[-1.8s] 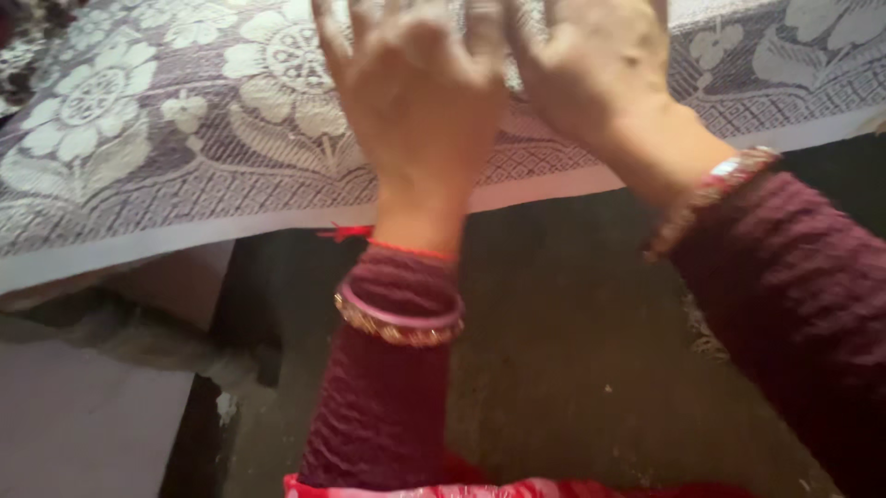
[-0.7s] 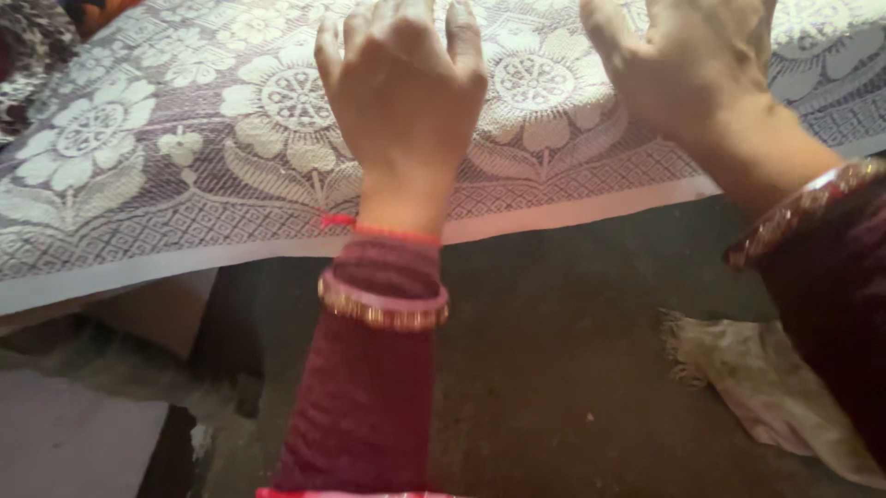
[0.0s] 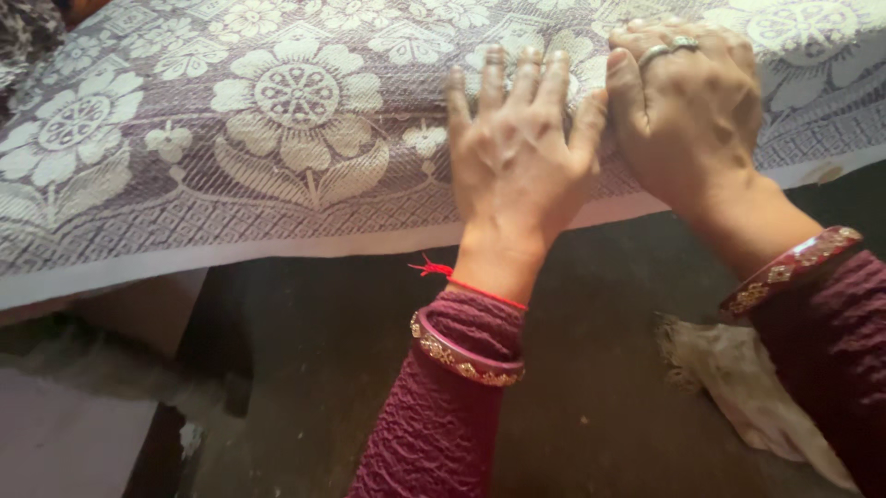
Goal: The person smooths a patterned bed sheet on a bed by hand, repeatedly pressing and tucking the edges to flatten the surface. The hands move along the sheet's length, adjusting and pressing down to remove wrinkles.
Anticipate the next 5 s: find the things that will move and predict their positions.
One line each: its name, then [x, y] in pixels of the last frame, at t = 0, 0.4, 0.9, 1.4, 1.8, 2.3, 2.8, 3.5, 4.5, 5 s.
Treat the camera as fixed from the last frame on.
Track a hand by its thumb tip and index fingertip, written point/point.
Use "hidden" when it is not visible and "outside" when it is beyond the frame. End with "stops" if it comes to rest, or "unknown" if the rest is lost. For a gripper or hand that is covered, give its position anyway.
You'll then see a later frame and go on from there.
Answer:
purple and white floral bed sheet: [401, 111] [391, 29] outside [277, 12] [232, 78] [87, 133] [47, 103] [297, 122] [439, 45] [409, 52]
left hand: [599, 95]/[555, 48] [553, 107]/[531, 53] [379, 89]/[336, 44] [152, 134]/[105, 99] [160, 39]/[133, 28] outside outside [188, 65]/[145, 31] [346, 17]/outside [579, 56]/[527, 15]
right hand: [631, 67]/[625, 46] [581, 89]/[578, 55] [442, 122]/[460, 62] [447, 179]/[465, 98] [206, 77]/outside [236, 128]/[270, 59] [249, 275]/[242, 163] [373, 69]/[407, 5] [578, 49]/outside [603, 74]/[613, 29]

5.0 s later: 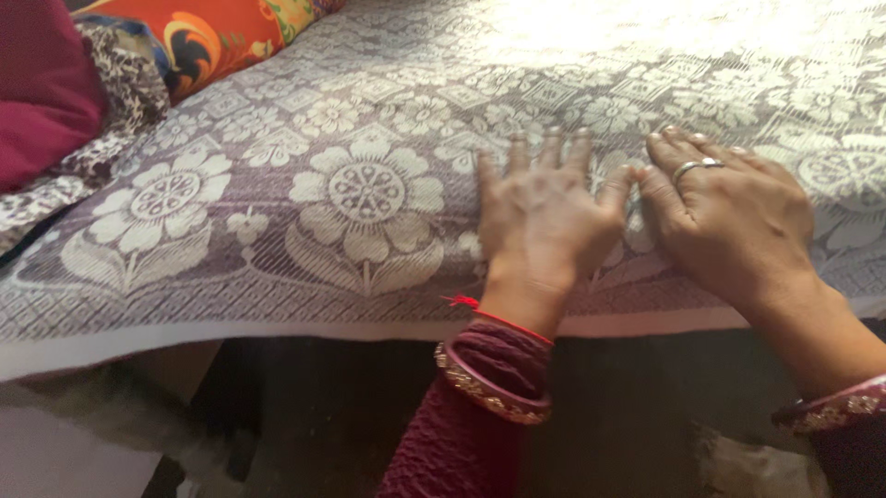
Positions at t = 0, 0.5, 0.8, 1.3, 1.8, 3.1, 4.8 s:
purple and white floral bed sheet: [471, 145] [472, 162] [517, 168] [361, 163] [355, 166] [446, 211] [453, 217]
left hand: [626, 163]/[578, 122] [643, 241]/[619, 202] [497, 106]/[461, 82] [478, 139]/[443, 104] [489, 162]/[453, 121] [426, 128]/[378, 90] [434, 111]/[412, 88]
right hand: [647, 177]/[656, 137] [670, 183]/[658, 187] [567, 110]/[575, 102] [517, 162]/[510, 121] [521, 196]/[524, 135] [461, 147]/[469, 111] [444, 140]/[450, 120]

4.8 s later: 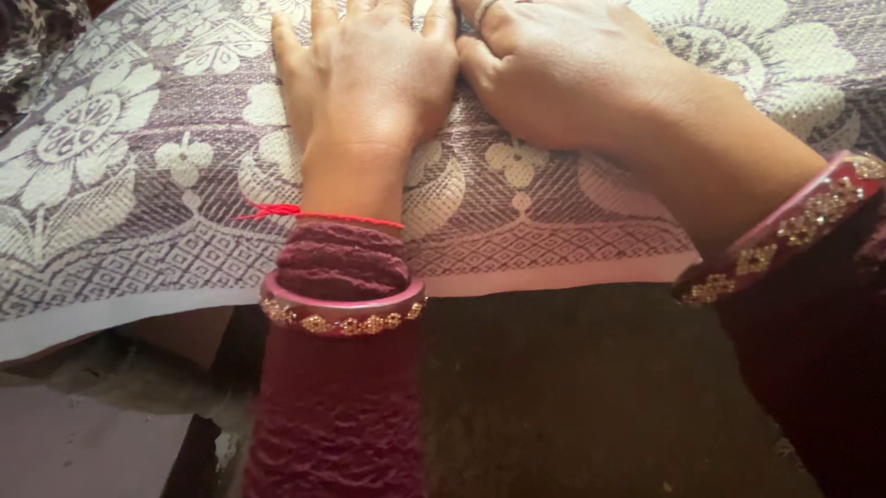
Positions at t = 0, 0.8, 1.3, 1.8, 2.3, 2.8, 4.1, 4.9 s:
purple and white floral bed sheet: [471, 145] [490, 126] [363, 116] [496, 136] [504, 139] [524, 93] [377, 156] [496, 143]
left hand: [439, 3]/outside [488, 82]/[443, 27] [522, 123]/[473, 56] [478, 38]/outside [479, 58]/outside [525, 123]/[478, 48] [575, 97]/[524, 26] unknown
right hand: [455, 39]/[460, 16] [508, 135]/[511, 54] [533, 163]/[527, 89] [506, 64]/outside [520, 103]/[550, 21] [552, 151]/[577, 48] [623, 109]/[638, 43] [797, 44]/[830, 73]

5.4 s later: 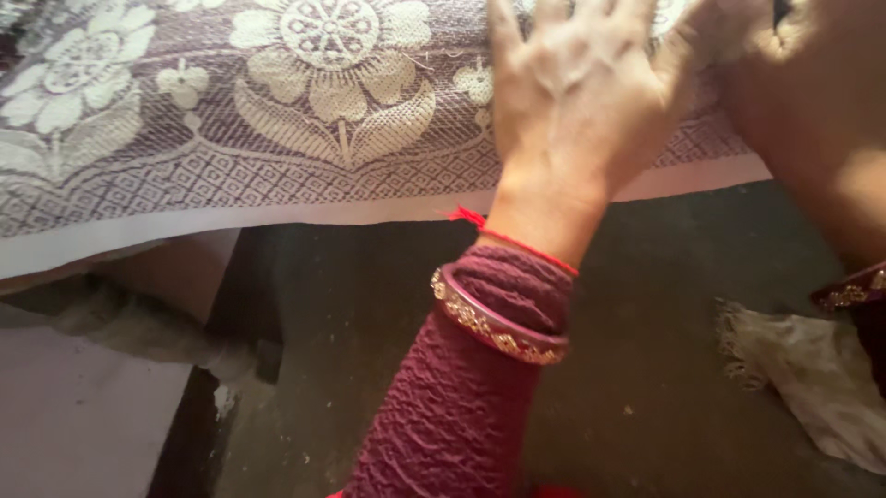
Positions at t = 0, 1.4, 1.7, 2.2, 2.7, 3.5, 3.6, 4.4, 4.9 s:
purple and white floral bed sheet: [388, 97] [403, 63] [585, 20] outside outside outside outside outside outside
right hand: [735, 31]/[758, 41] [646, 44]/[635, 24] outside outside outside outside outside outside outside

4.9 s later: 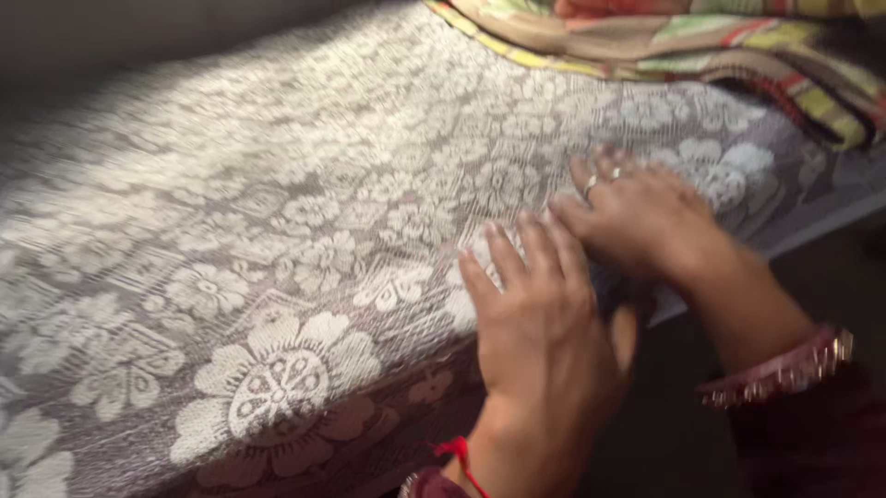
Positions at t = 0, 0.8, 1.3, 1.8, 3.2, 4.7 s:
purple and white floral bed sheet: [374, 235] [433, 204] [485, 180] [455, 201] [366, 234] [264, 284]
left hand: [629, 301]/[549, 212] [815, 248]/[767, 141] [716, 147]/[643, 118] [846, 133]/[791, 97] [577, 204]/[505, 168] [455, 288]/[416, 240]
right hand: [562, 217]/[570, 172] [771, 162]/[748, 134] [771, 146]/[767, 107] [807, 132]/[817, 119] [609, 216]/[588, 187] [491, 283]/[479, 238]

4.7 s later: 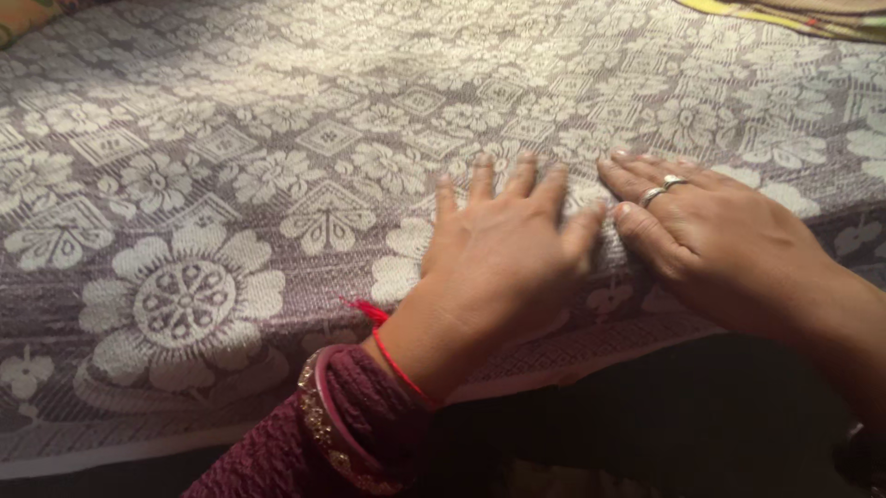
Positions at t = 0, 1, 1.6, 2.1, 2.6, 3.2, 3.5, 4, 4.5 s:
purple and white floral bed sheet: [401, 180] [383, 219] [369, 217] [350, 215] [364, 218] [341, 214] [367, 214] [384, 217] [435, 234]
left hand: [594, 208]/[552, 162] [540, 199]/[507, 154] [551, 211]/[528, 175] [506, 186]/[476, 143] [551, 245]/[532, 195] [484, 179]/[452, 134] [514, 195]/[500, 152] [577, 203]/[549, 184] [663, 197]/[611, 151]
right hand: [627, 217]/[615, 175] [587, 222]/[580, 179] [606, 246]/[588, 179] [546, 234]/[545, 218] [570, 225]/[574, 174] [541, 193]/[543, 152] [555, 203]/[559, 183] [617, 214]/[601, 203] [682, 188]/[669, 169]

